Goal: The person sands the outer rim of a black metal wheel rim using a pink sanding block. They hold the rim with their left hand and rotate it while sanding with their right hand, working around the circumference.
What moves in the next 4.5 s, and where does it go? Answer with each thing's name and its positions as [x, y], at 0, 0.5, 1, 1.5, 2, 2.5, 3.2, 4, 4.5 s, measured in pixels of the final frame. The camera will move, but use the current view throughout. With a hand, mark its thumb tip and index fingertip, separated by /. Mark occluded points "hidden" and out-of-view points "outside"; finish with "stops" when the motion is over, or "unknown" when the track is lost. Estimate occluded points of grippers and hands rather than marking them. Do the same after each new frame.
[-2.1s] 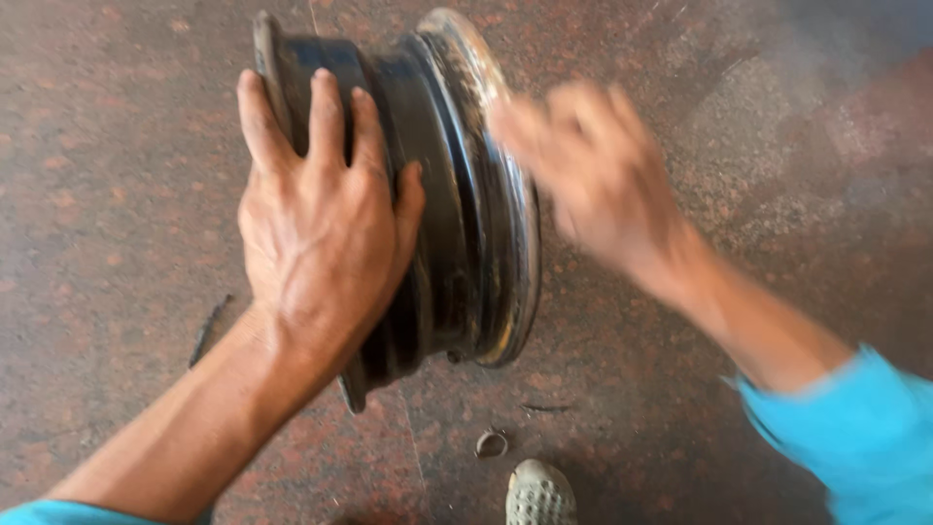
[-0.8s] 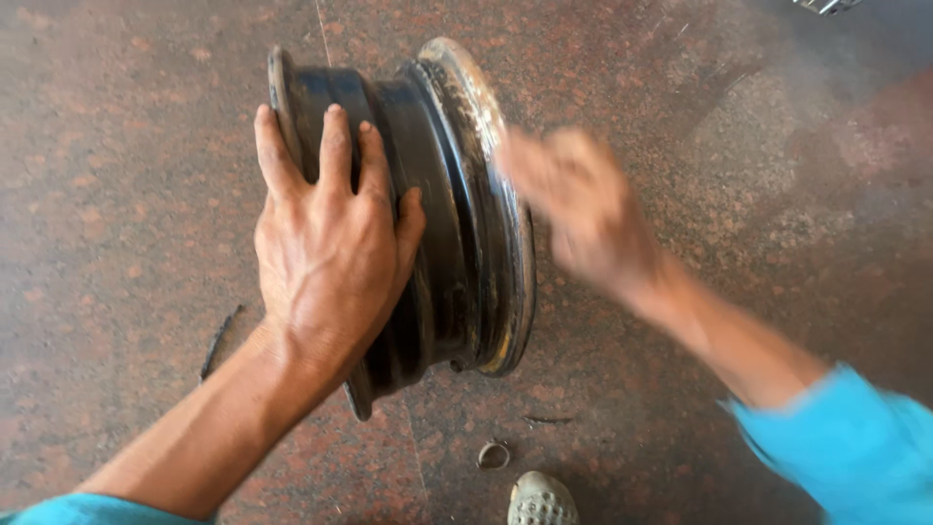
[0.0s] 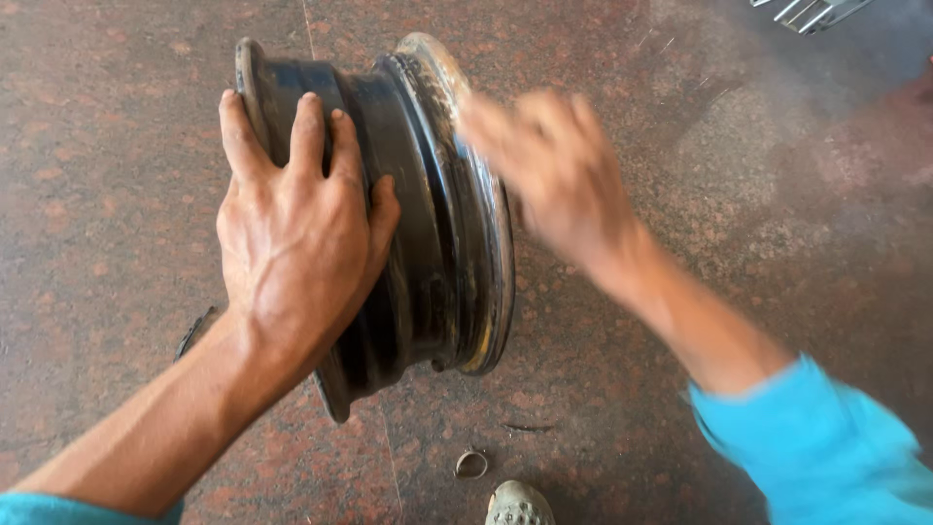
pink sanding block: hidden hidden hidden hidden hidden [475, 166] [477, 166] [525, 219] [513, 176]
left hand: [380, 186]/[328, 115] [386, 181]/[328, 111] [378, 170]/[318, 105] [371, 148]/[313, 95] [366, 154]/[319, 99] [368, 162]/[317, 98] [377, 185]/[323, 124] [452, 222]/[367, 138] [456, 249]/[382, 123]
right hand: [507, 132]/[463, 124] [502, 143]/[462, 133] [509, 128]/[465, 125] [515, 144]/[467, 137] [511, 144]/[467, 142] [517, 170]/[473, 166] [521, 166]/[478, 161] [502, 210]/[529, 219] [492, 167]/[526, 167]

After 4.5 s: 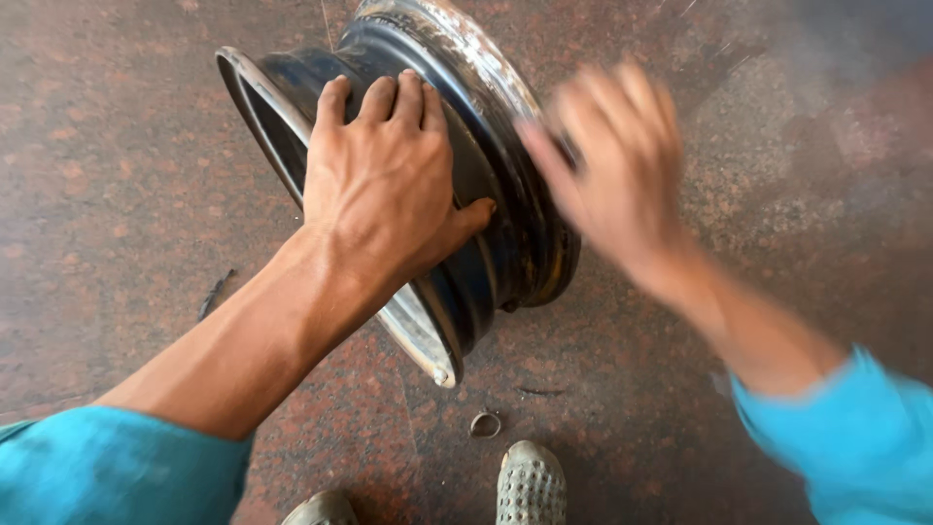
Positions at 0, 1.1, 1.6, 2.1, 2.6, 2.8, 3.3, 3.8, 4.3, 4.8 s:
pink sanding block: [545, 143] [506, 70] [535, 161] [496, 120] [486, 80] [532, 193] [527, 163] [517, 150] [500, 109] [467, 34]
left hand: [485, 213]/[418, 83] [372, 82]/[334, 62] [405, 108]/[341, 44] [402, 111]/[345, 54] [410, 96]/[352, 45] [413, 101]/[359, 46] [396, 102]/[333, 27] [403, 117]/[335, 44] [412, 129]/[352, 48] [418, 130]/[357, 53]
right hand: [525, 132]/[558, 134] [489, 70]/[522, 70] [500, 182]/[513, 145] [492, 150]/[496, 98] [476, 109]/[486, 74] [508, 208]/[519, 163] [515, 172]/[543, 178] [510, 141]/[539, 152] [493, 92]/[524, 98] [470, 35]/[497, 44]

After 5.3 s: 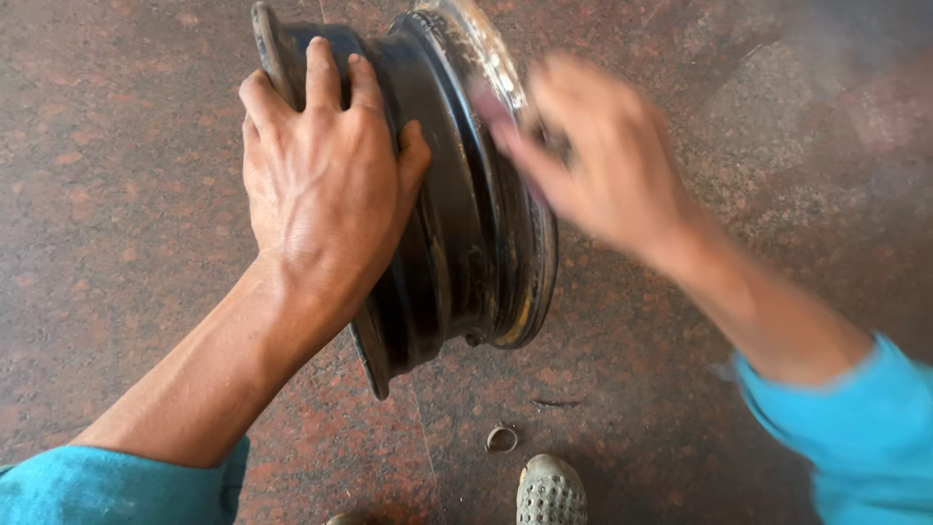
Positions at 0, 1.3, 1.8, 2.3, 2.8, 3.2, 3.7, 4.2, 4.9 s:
pink sanding block: [504, 131] [479, 78] [472, 47] [514, 170] [487, 79] [485, 56] [503, 124] [495, 39] [499, 81]
left hand: [407, 129]/[346, 59] [408, 142]/[360, 75] [408, 135]/[356, 69] [406, 116]/[359, 70] [412, 136]/[369, 76] [402, 117]/[361, 66] [409, 137]/[372, 71] [411, 152]/[360, 70] [412, 143]/[376, 77]
right hand: [503, 135]/[540, 142] [475, 65]/[507, 80] [475, 61]/[514, 72] [507, 160]/[540, 162] [486, 77]/[515, 84] [476, 57]/[514, 67] [500, 121]/[532, 120] [486, 46]/[519, 53] [498, 65]/[530, 79]

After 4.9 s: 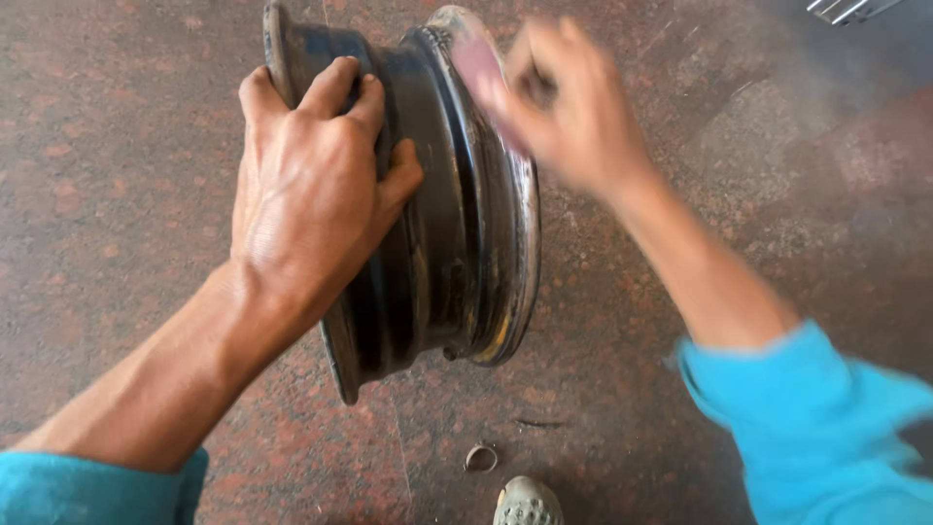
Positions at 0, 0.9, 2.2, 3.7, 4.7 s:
black metal wheel rim: [408, 198] [401, 211] [407, 212] [421, 194] [437, 198]
pink sanding block: [488, 92] [502, 155] [431, 93] [391, 72] [429, 15]
left hand: [398, 154]/[362, 88] [385, 105]/[352, 83] [386, 40]/[367, 55] [383, 34]/[348, 30] outside
right hand: [486, 76]/[520, 90] [496, 145]/[528, 156] [418, 90]/[451, 94] outside [417, 43]/outside

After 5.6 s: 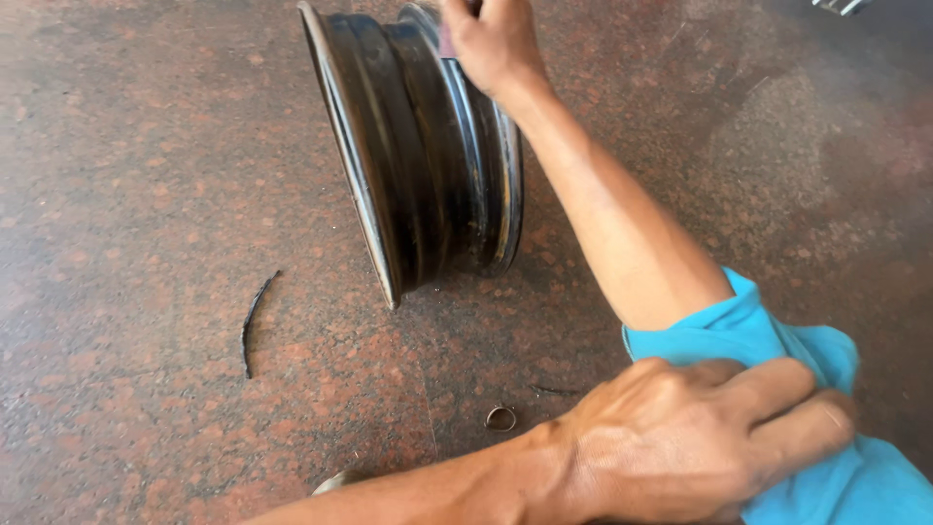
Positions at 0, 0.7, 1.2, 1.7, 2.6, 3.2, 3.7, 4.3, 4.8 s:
pink sanding block: [449, 32] hidden hidden hidden [483, 101] [482, 82] [487, 91] [457, 20] [495, 114]
left hand: [735, 473]/[818, 414] [839, 446]/[848, 412] [665, 488]/[685, 402] outside [403, 74]/[329, 31] [407, 104]/[352, 47] [405, 104]/[352, 52] [409, 106]/[357, 53] [403, 95]/[358, 46]
right hand: outside/[453, 28] outside/[466, 0] [465, 6]/[470, 16] [451, 19]/[461, 40] [472, 98]/[482, 85] [466, 82]/[471, 81] [471, 70]/[476, 69] [445, 25]/[455, 21] [480, 87]/[489, 87]

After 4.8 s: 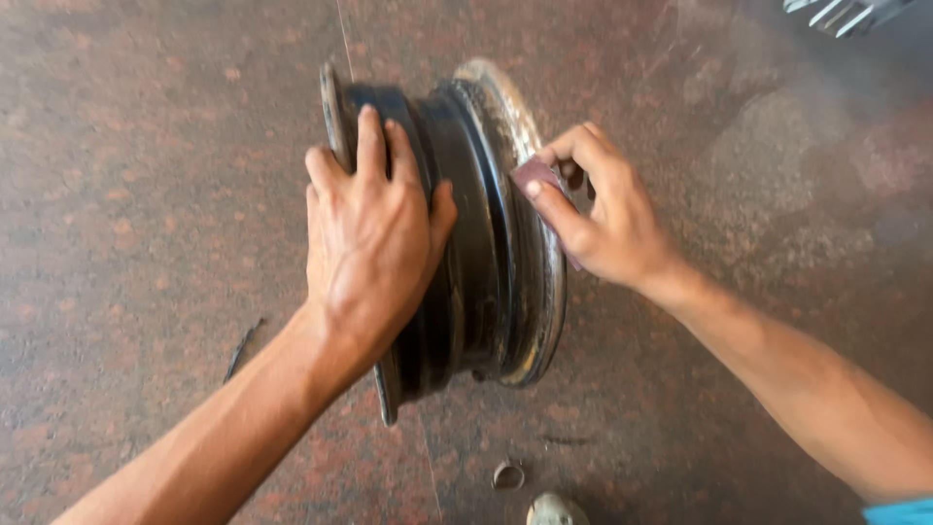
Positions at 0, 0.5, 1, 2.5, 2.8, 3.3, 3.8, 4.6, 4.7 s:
black metal wheel rim: [446, 238] [445, 235] [446, 226] [442, 221] [438, 223] [433, 217] [433, 221] [443, 221] [445, 217]
pink sanding block: [544, 197] [499, 93] [545, 184] [569, 212] [539, 135] [538, 213] [538, 217] [522, 158] [488, 111]
left hand: [437, 179]/[380, 118] [436, 180]/[381, 126] [438, 162]/[383, 124] [445, 155]/[384, 137] [444, 167]/[384, 144] [442, 174]/[382, 139] [442, 181]/[383, 128] [445, 187]/[389, 126] [445, 188]/[391, 131]
right hand: [528, 167]/[535, 163] [488, 90]/[501, 81] [526, 191]/[536, 173] [553, 199]/[566, 201] [520, 130]/[536, 129] [533, 238]/[542, 209] [522, 240]/[523, 186] [519, 182]/[517, 143] [505, 146]/[500, 112]

